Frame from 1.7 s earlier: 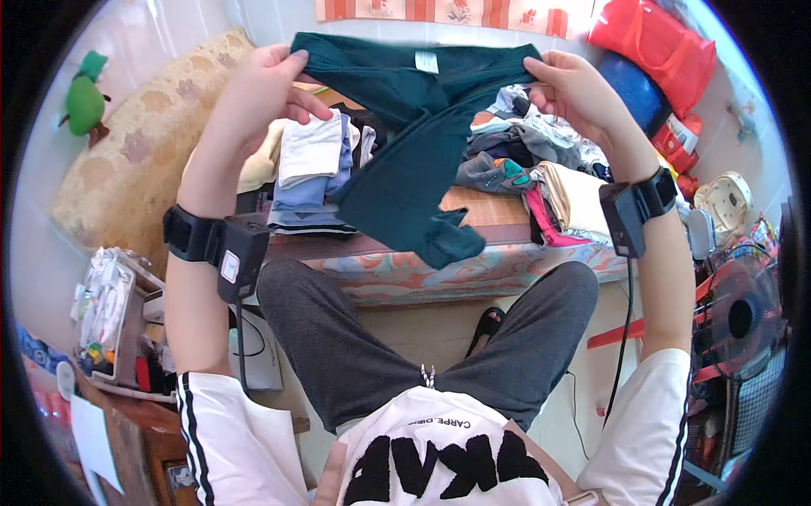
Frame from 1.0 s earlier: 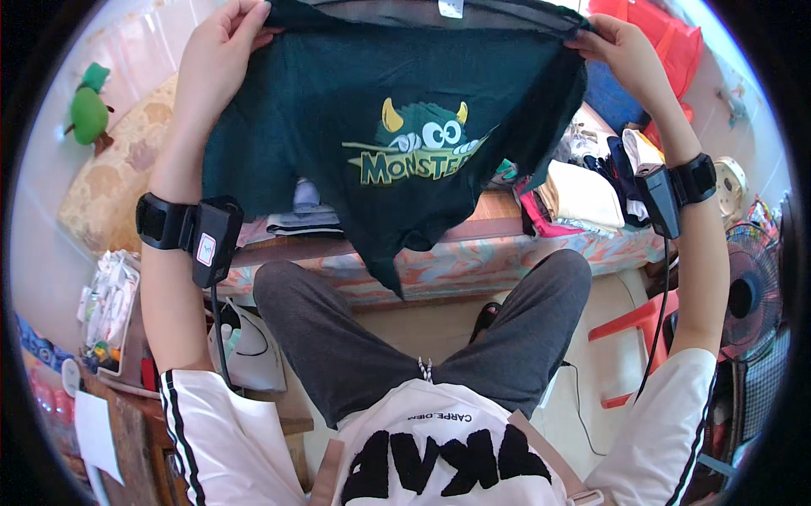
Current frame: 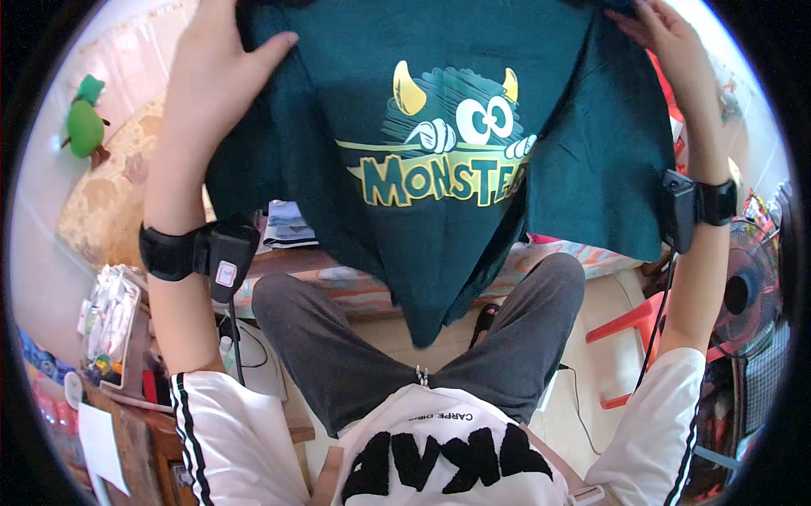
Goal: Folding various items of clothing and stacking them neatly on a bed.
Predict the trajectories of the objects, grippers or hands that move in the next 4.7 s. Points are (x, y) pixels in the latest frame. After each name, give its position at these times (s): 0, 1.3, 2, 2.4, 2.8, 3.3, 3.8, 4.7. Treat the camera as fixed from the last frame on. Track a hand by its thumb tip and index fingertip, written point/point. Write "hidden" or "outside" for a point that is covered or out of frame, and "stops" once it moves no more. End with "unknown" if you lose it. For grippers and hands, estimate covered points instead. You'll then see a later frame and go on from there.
dark green monster T-shirt: (437, 145) (444, 223) (437, 199) (443, 219) (443, 222) (441, 222) (440, 224) (446, 231)
left hand: (310, 19)/outside (405, 228)/(402, 211) (393, 183)/(388, 169) (414, 237)/(417, 216) (410, 268)/(408, 260) (413, 238)/(416, 227) (392, 212)/(394, 183) (401, 229)/(400, 209)
right hand: (687, 25)/(670, 19) (474, 215)/(478, 193) (494, 166)/(502, 140) (486, 201)/(486, 184) (475, 245)/(478, 241) (465, 235)/(452, 213) (471, 250)/(451, 240) (521, 170)/(517, 193)

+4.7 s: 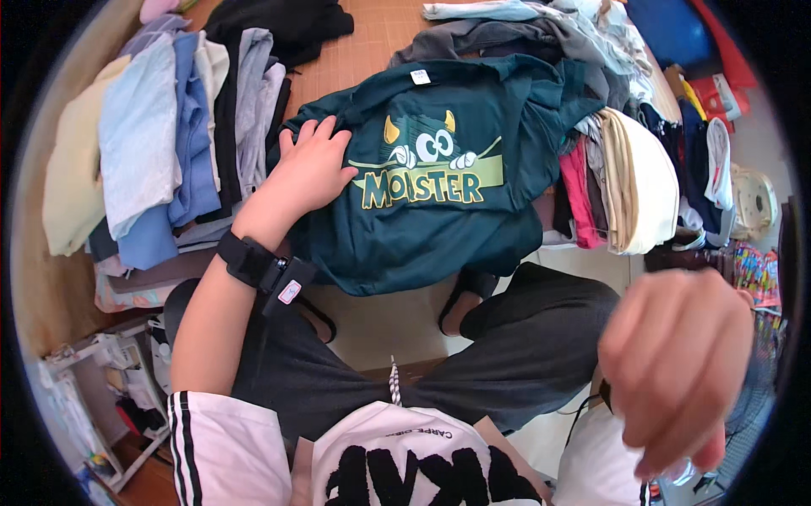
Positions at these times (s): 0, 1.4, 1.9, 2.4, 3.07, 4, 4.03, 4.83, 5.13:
dark green monster T-shirt: (424, 175) (416, 158) (403, 142) (406, 148) (416, 165) (422, 128) (421, 132) outside outside
left hand: (347, 173)/(343, 134) (267, 74)/(289, 53) (212, 70)/(227, 43) (218, 69)/(233, 43) (264, 96)/(294, 89) unknown
right hand: (689, 447)/(644, 442) (503, 71)/(500, 63) (541, 63)/(536, 50) (546, 72)/(543, 61) (574, 53)/(554, 54) (691, 74)/(657, 39) (723, 109)/(676, 33) unknown

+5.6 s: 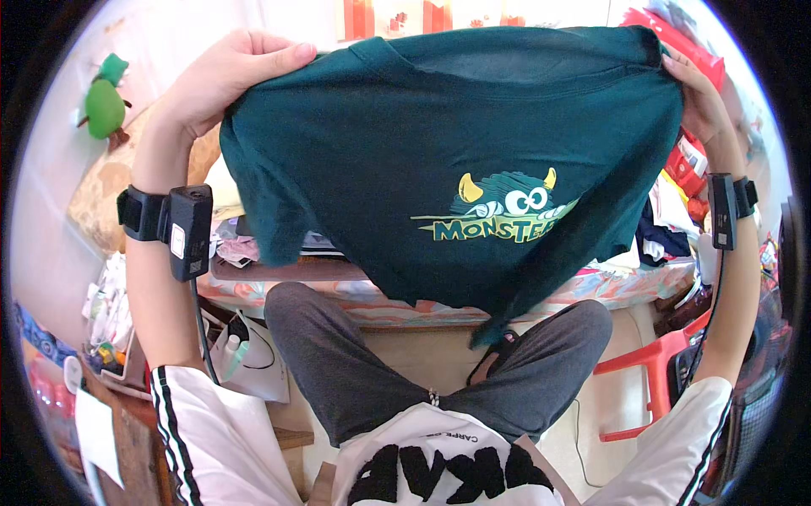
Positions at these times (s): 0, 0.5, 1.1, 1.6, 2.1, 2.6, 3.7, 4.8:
dark green monster T-shirt: (450, 171) (433, 150) (427, 190) (457, 209) (455, 255) (438, 249) (468, 199) (446, 158)
left hand: (310, 52)/(315, 72) outside (280, 29)/(303, 3) (428, 147)/(423, 112) (469, 211)/(472, 150) (436, 226)/(465, 185) (441, 261)/(443, 238) (330, 119)/(331, 106)
right hand: (669, 59)/(639, 42) (662, 11)/outside (656, 68)/(633, 56) (544, 125)/(523, 103) (490, 234)/(464, 155) (486, 208)/(478, 176) (529, 104)/(520, 100) (596, 131)/(578, 78)

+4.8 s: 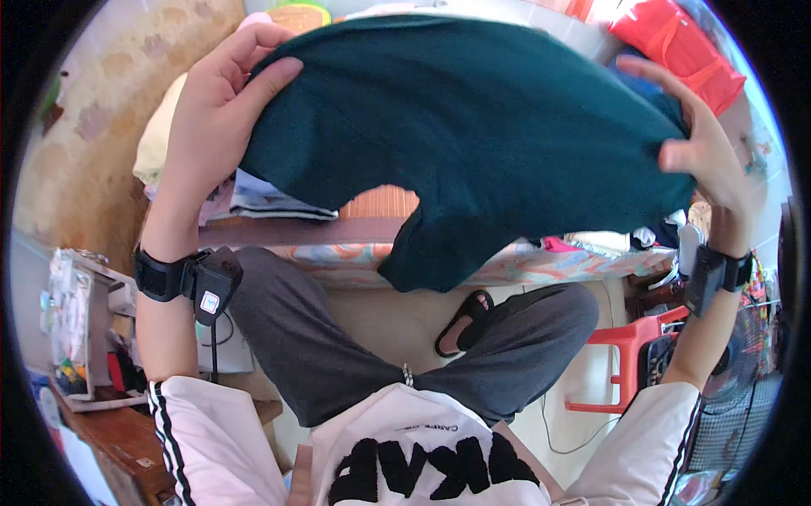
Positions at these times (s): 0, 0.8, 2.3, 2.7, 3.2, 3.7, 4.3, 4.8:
dark green monster T-shirt: (463, 133) outside (485, 224) (468, 208) (430, 197) (432, 196) (454, 153) (448, 125)
left hand: (297, 64)/(299, 44) outside (420, 258)/(447, 215) (408, 273)/(428, 260) (397, 238)/(390, 229) (403, 255)/(390, 247) (380, 138)/(385, 109) (368, 39)/(383, 37)
right hand: (653, 146)/(634, 70) (689, 27)/(687, 7) (557, 342)/(567, 322) (561, 156)/(544, 156) (478, 220)/(486, 223) (469, 261)/(487, 227) (560, 160)/(556, 154) (562, 92)/(548, 85)

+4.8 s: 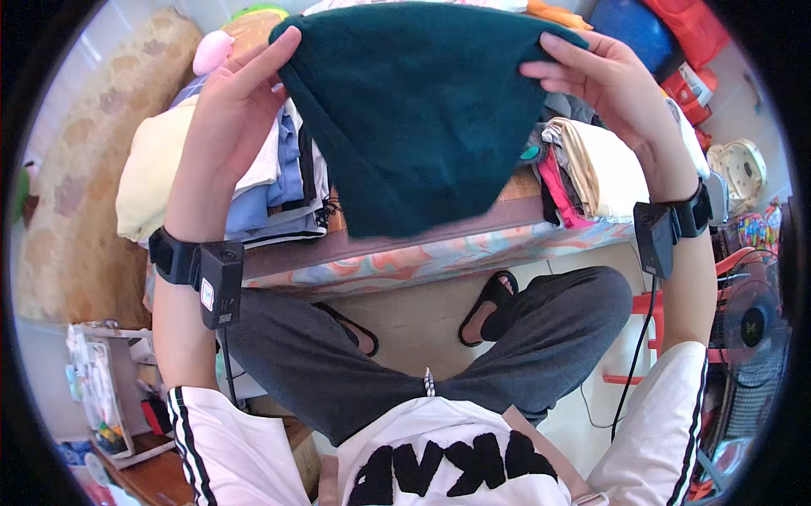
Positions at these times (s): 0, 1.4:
dark green monster T-shirt: (412, 114) (422, 227)
left hand: (279, 39)/(304, 29) (367, 221)/(348, 202)
right hand: (552, 42)/(533, 37) (472, 194)/(481, 178)

